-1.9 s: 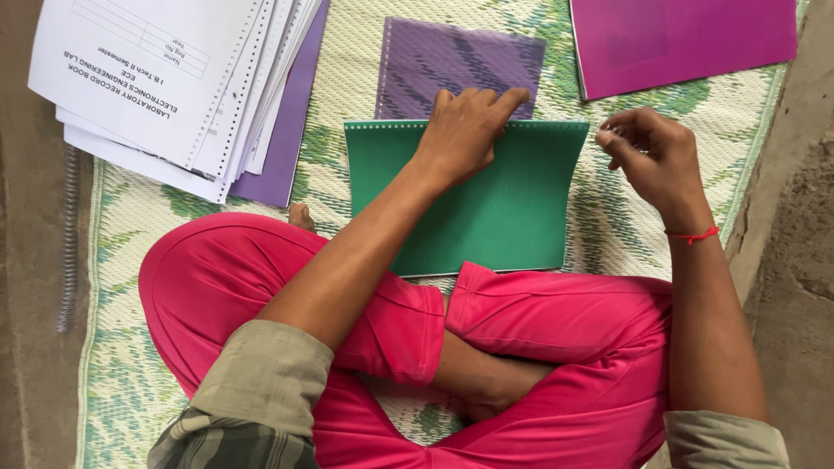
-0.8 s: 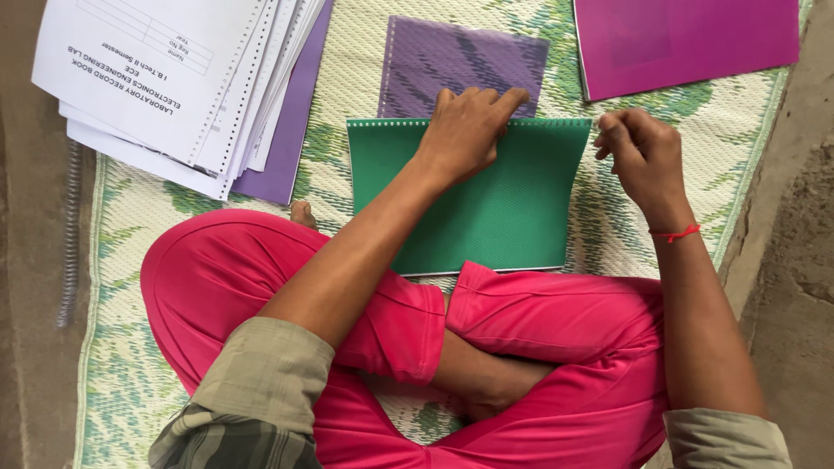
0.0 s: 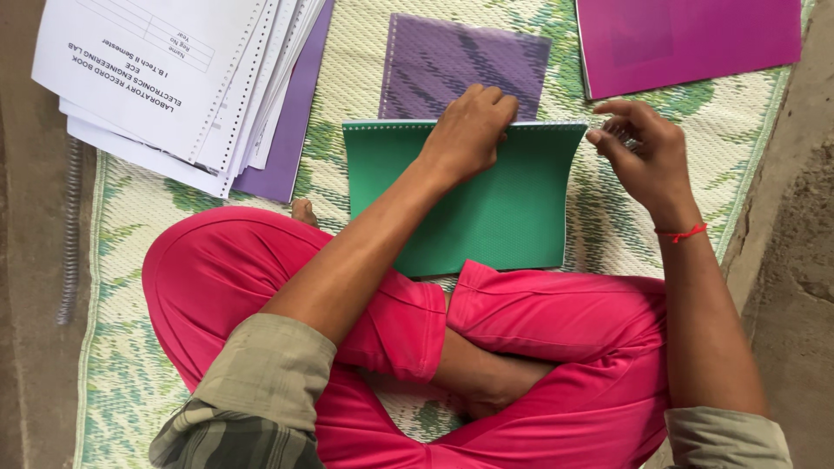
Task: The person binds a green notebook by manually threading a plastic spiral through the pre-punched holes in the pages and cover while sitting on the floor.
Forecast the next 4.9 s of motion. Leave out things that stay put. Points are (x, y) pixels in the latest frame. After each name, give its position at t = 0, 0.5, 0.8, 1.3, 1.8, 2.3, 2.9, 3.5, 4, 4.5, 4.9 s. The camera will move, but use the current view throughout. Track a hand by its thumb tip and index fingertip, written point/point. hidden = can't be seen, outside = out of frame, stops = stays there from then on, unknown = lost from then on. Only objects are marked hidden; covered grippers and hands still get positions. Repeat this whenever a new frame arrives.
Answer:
right hand: (596, 130)/(600, 117) (603, 120)/(602, 129) (601, 127)/(604, 129) (598, 128)/(605, 122) (598, 123)/(602, 119) (593, 114)/(600, 124) (601, 119)/(590, 145) (597, 126)/(608, 110) (597, 121)/(607, 112) (591, 120)/(606, 105) (595, 130)/(611, 114)

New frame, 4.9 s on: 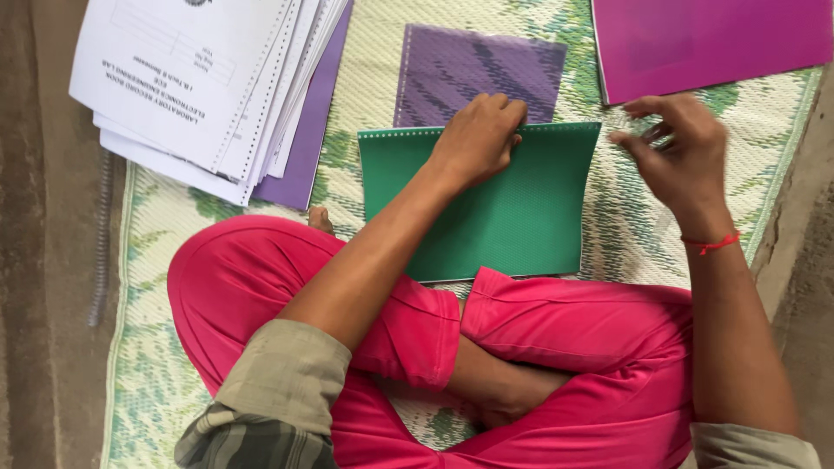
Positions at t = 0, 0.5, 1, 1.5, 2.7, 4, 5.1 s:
clear plastic spiral coil: (649, 141) (639, 138) (646, 135) (632, 151) (628, 134) (620, 149) (622, 157)
left hand: (514, 137)/(512, 123) (515, 137)/(513, 123) (516, 137)/(514, 125) (517, 135)/(514, 123) (517, 135)/(512, 124) (540, 138)/(523, 129) (575, 146)/(564, 141)
right hand: (614, 137)/(630, 120) (604, 136)/(621, 123) (616, 128)/(633, 116) (631, 114)/(618, 144) (634, 121)/(638, 122) (590, 145)/(598, 146) (596, 157)/(596, 156)

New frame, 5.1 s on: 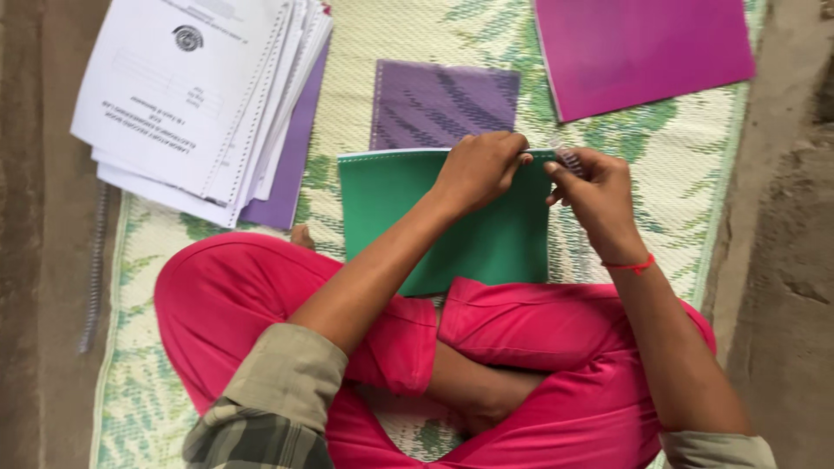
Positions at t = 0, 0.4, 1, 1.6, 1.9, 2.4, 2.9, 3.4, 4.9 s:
clear plastic spiral coil: (571, 164) (589, 150) (598, 168) (609, 147) (603, 137) (607, 146) (599, 167) (592, 166) (589, 161)
left hand: (529, 157)/(519, 153) (544, 149)/(541, 142) (540, 154)/(543, 144) (542, 153)/(543, 143) (541, 154)/(542, 142) (542, 154)/(545, 142) (539, 153)/(542, 141) (541, 153)/(542, 143) (548, 165)/(539, 153)
right hand: (548, 165)/(548, 165) (565, 151)/(566, 130) (571, 162)/(572, 149) (586, 139)/(596, 133) (590, 131)/(596, 102) (584, 150)/(587, 129) (571, 159)/(574, 156) (571, 152)/(573, 158) (575, 156)/(570, 150)

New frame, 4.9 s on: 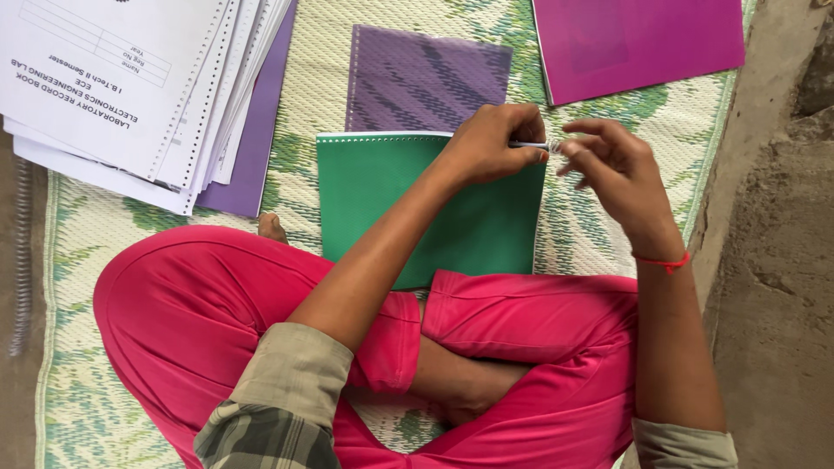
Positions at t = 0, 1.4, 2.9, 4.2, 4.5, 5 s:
clear plastic spiral coil: (586, 154) (609, 146) (603, 156) (594, 161) (598, 159) (615, 144)
left hand: (542, 157)/(533, 142) (548, 154)/(552, 146) (546, 152)/(551, 135) (550, 130)/(525, 146) (546, 136)/(532, 142) (538, 137)/(527, 145)
right hand: (572, 148)/(567, 141) (580, 142)/(582, 128) (583, 142)/(584, 139) (580, 153)/(573, 166) (579, 152)/(580, 144) (590, 124)/(598, 123)

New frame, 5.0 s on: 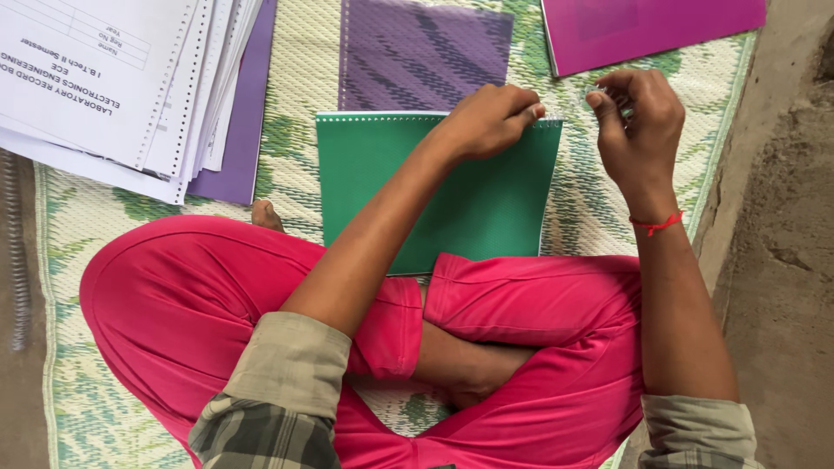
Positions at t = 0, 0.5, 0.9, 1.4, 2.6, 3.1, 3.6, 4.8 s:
clear plastic spiral coil: (623, 115) (620, 107) (612, 109) (608, 133) (605, 132) (603, 131) (593, 134) (600, 130)
left hand: (541, 109)/(529, 119) (536, 139)/(542, 109) (550, 127)/(538, 120) (550, 135)/(533, 132) (536, 151)/(533, 126) (532, 150)/(533, 125) (549, 123)/(525, 131) (505, 109)/(522, 104)
right hand: (596, 93)/(605, 91) (597, 86)/(607, 89) (591, 90)/(599, 91) (595, 117)/(586, 120) (577, 126)/(582, 126) (568, 142)/(582, 123) (579, 123)/(573, 135) (612, 106)/(600, 115)

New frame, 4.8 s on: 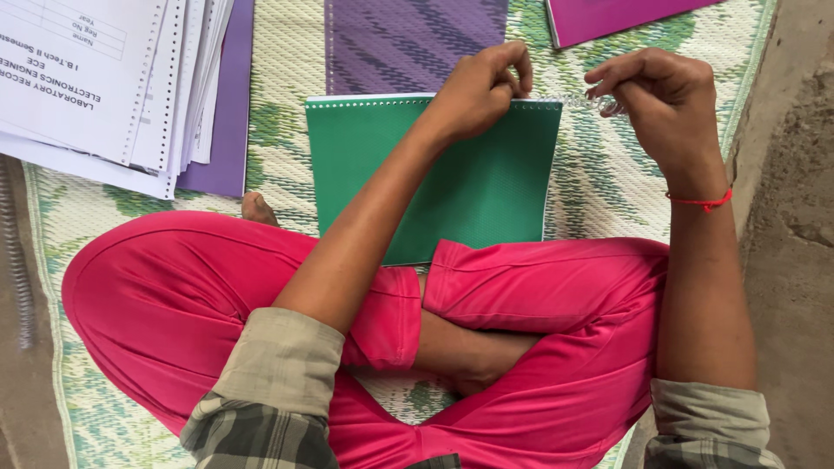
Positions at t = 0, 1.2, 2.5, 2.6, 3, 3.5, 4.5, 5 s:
left hand: (502, 88)/(521, 81) (548, 80)/(518, 100) (529, 98)/(525, 96) (530, 102)/(524, 100) (531, 111)/(524, 90) (541, 76)/(505, 102) (536, 87)/(518, 93) (523, 101)/(519, 96)
right hand: (618, 79)/(604, 89) (593, 89)/(578, 108) (578, 103)/(574, 105) (577, 106)/(576, 102) (584, 98)/(583, 86) (584, 101)/(584, 98) (570, 101)/(575, 90) (568, 103)/(573, 92)

